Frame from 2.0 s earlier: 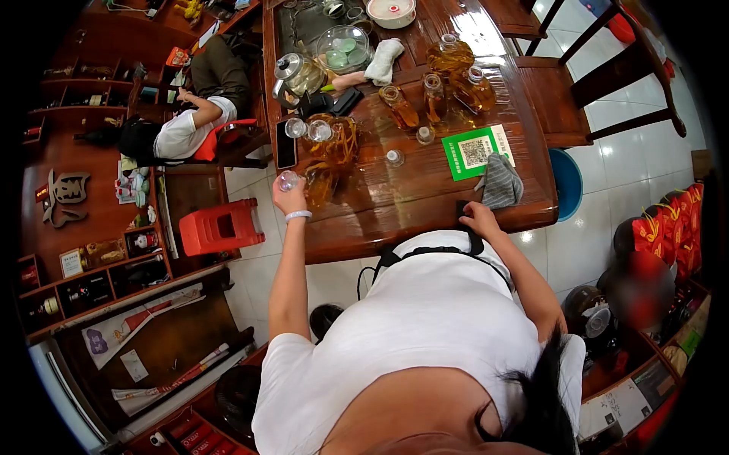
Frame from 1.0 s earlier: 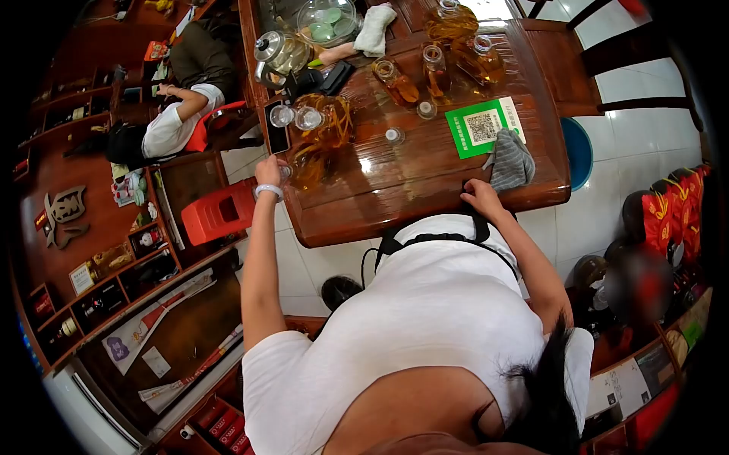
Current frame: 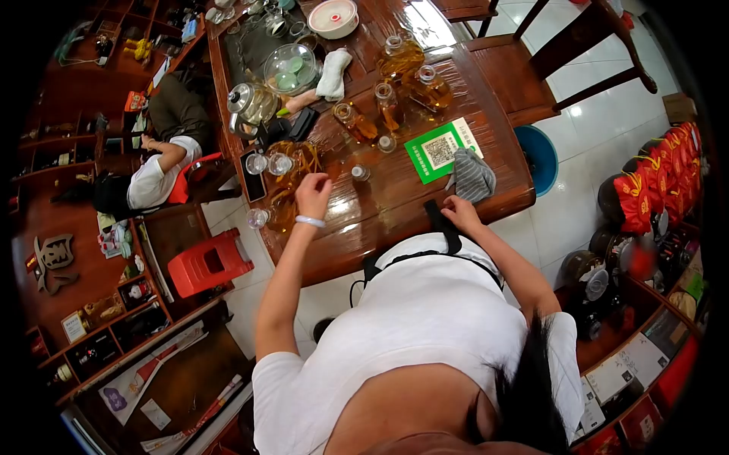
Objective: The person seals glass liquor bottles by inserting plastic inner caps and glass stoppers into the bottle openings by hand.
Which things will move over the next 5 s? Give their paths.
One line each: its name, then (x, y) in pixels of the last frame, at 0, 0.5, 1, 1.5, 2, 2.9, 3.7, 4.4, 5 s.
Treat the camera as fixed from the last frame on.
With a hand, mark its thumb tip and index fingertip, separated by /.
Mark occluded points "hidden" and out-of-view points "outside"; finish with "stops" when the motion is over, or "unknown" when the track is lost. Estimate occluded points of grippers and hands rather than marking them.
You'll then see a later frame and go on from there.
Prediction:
flat glass bottle of amber liquor: (357, 123) (357, 123) (357, 123) (362, 123) (372, 189) hidden (399, 183) (397, 195) (395, 204)
clear glass stopper with plastic tip: (386, 144) (387, 148) (389, 152) (440, 181) (423, 163) hidden hidden hidden hidden
left hand: (328, 181)/(326, 178) (391, 146)/(383, 137) (362, 141)/(348, 131) (353, 106)/(339, 102) (379, 184)/(374, 160) (402, 200)/(397, 182) (403, 196)/(387, 174) (405, 196)/(391, 176) (411, 198)/(391, 175)
right hand: (442, 212)/(446, 204) (417, 188)/(420, 188) (389, 140)/(387, 144) (448, 168)/(441, 178) (428, 156)/(430, 158) (381, 213)/(376, 201) (382, 216)/(374, 204) (369, 204)/(379, 190) (374, 210)/(377, 201)

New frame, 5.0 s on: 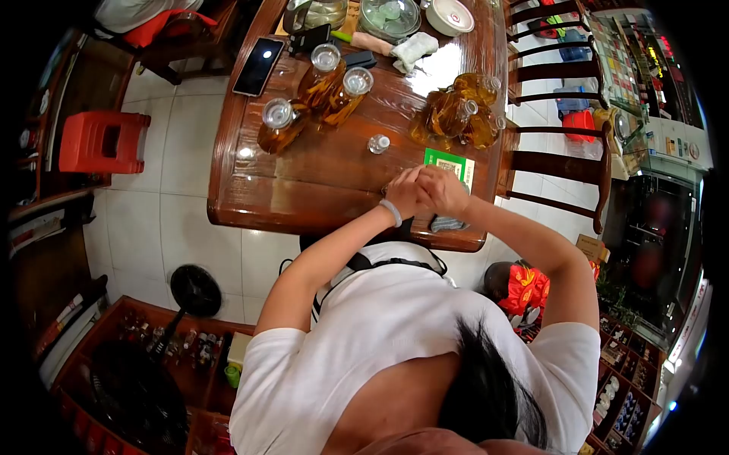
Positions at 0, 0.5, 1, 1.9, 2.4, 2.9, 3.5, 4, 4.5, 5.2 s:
flat glass bottle of amber liquor: (399, 193) (407, 175) (411, 175) (416, 186) (404, 184) (418, 174) (422, 176) hidden hidden (423, 197)
left hand: (430, 199)/(424, 169) (432, 192)/(427, 166) (431, 192)/(431, 179) (424, 201)/(430, 174) (431, 215)/(431, 182) (437, 204)/(440, 184) (428, 205)/(428, 180) (426, 206)/(430, 183) (420, 200)/(424, 187) (449, 192)/(443, 190)
right hand: (417, 192)/(422, 187) (418, 184)/(427, 185) (429, 174)/(432, 181) (432, 168)/(433, 175) (423, 176)/(427, 181) (421, 180)/(428, 182) (420, 177)/(426, 183) (422, 167)/(426, 176) (428, 163)/(426, 171) (432, 206)/(439, 179)

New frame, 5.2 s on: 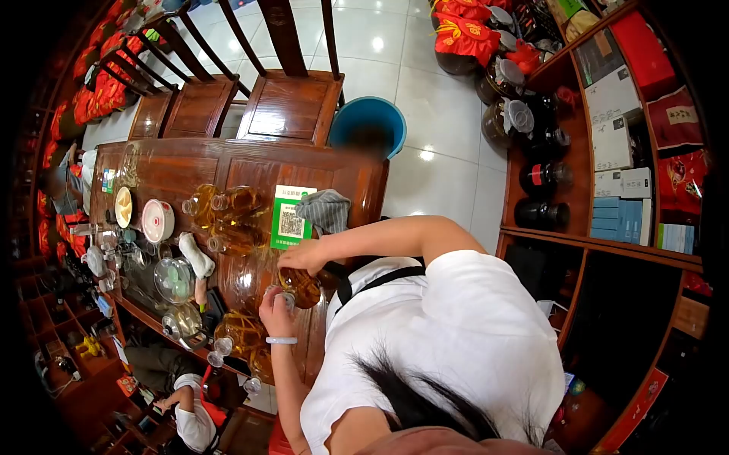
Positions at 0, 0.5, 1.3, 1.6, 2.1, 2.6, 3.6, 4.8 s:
flat glass bottle of amber liquor: (300, 284) (302, 291) (299, 291) (299, 290) (302, 292) stops
clear glass stopper with plastic tip: (286, 300) (287, 298) hidden hidden hidden (297, 308) hidden (299, 307)
left hand: (279, 294)/(282, 288) (279, 281)/(285, 292) (296, 296)/(292, 290) (296, 294)/(293, 290) (284, 288)/(287, 290) (290, 293)/(294, 299) (298, 294)/(295, 298) (281, 304)/(286, 300)
right hand: (309, 272)/(282, 268) (301, 284)/(280, 288) (302, 291)/(287, 288) (303, 290)/(287, 288) (307, 288)/(286, 288) (310, 295)/(294, 286) stops

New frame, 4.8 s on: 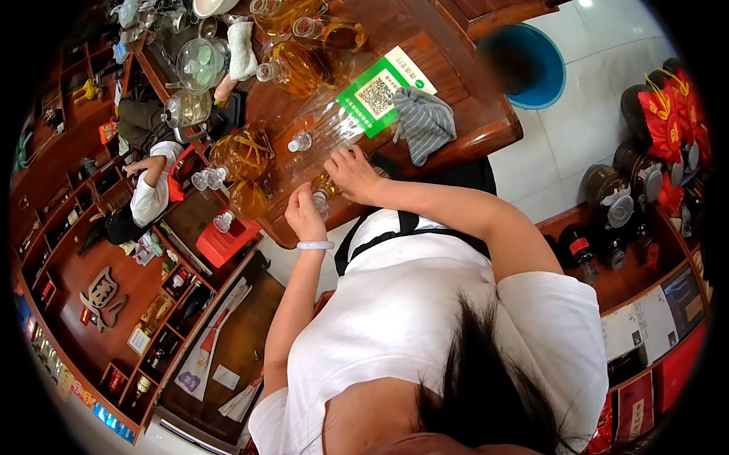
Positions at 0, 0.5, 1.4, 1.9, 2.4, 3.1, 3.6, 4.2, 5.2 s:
flat glass bottle of amber liquor: (327, 185) (328, 182) (332, 174) (327, 181) (325, 182) (331, 169) (329, 167) (329, 183) (333, 180)
left hand: (302, 190)/(311, 184) (312, 192)/(316, 184) (320, 195)/(323, 185) (302, 191)/(307, 182) (299, 186)/(305, 187) (323, 202)/(328, 172) (322, 199)/(322, 170) (299, 191)/(305, 179) (329, 194)/(324, 181)
right hand: (343, 186)/(331, 169) (340, 182)/(332, 171) (340, 183)/(332, 170) (339, 179)/(332, 171) (339, 181)/(332, 171) (334, 178)/(331, 170) (334, 179)/(331, 169) (345, 186)/(330, 168) (300, 221)/(302, 209)

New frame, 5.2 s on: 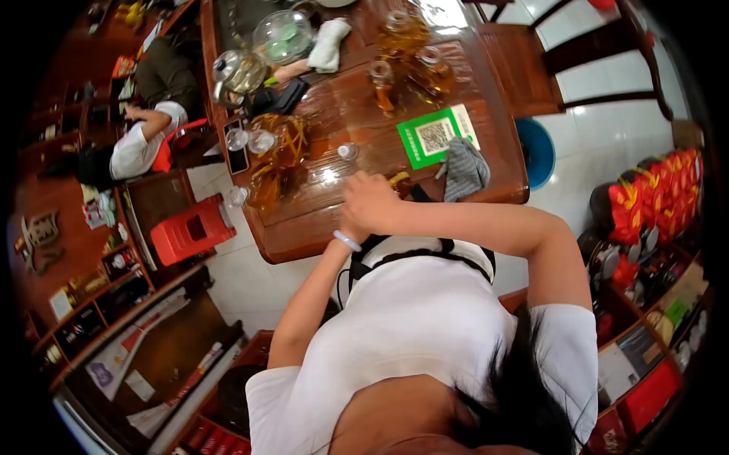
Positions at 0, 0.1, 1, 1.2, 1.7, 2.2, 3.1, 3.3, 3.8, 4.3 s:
flat glass bottle of amber liquor: (394, 187) (391, 186) (358, 182) (361, 179) (365, 177) (368, 176) (366, 187) (364, 188) (364, 179) (367, 173)
left hand: (378, 201)/(377, 188) (383, 199)/(381, 186) (376, 190)/(371, 179) (375, 189)/(373, 178) (379, 189)/(375, 175) (380, 189)/(376, 175) (384, 195)/(374, 176) (384, 196)/(378, 181) (376, 188)/(373, 178) (376, 186)/(375, 175)
right hand: (351, 215)/(357, 204) (351, 209)/(355, 196) (358, 202)/(363, 200) (359, 199)/(365, 197) (363, 190)/(366, 190) (370, 179)/(369, 190) (347, 199)/(351, 186) (353, 203)/(356, 190) (354, 196)/(360, 197) (365, 188)/(365, 190)

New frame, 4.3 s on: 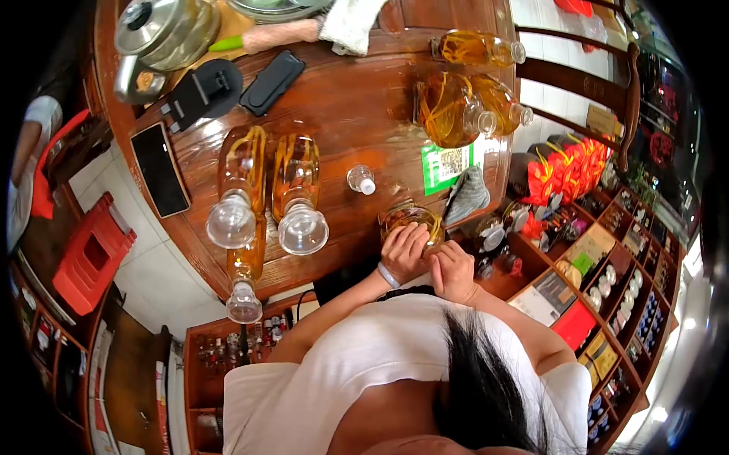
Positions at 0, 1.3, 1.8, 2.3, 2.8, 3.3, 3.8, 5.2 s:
flat glass bottle of amber liquor: (411, 226) (434, 257) (435, 248) (416, 238) (421, 239) (420, 240) (422, 234) (419, 239)
left hand: (431, 248)/(426, 233) (430, 256)/(437, 237) (449, 252)/(429, 254) (451, 249)/(431, 256) (453, 256)/(447, 254) (451, 258)/(447, 255) (455, 262)/(463, 241) (440, 252)/(432, 240)
right hand: (431, 260)/(432, 262) (461, 237)/(442, 240) (423, 252)/(430, 229) (415, 248)/(419, 229) (419, 245)/(426, 234) stops

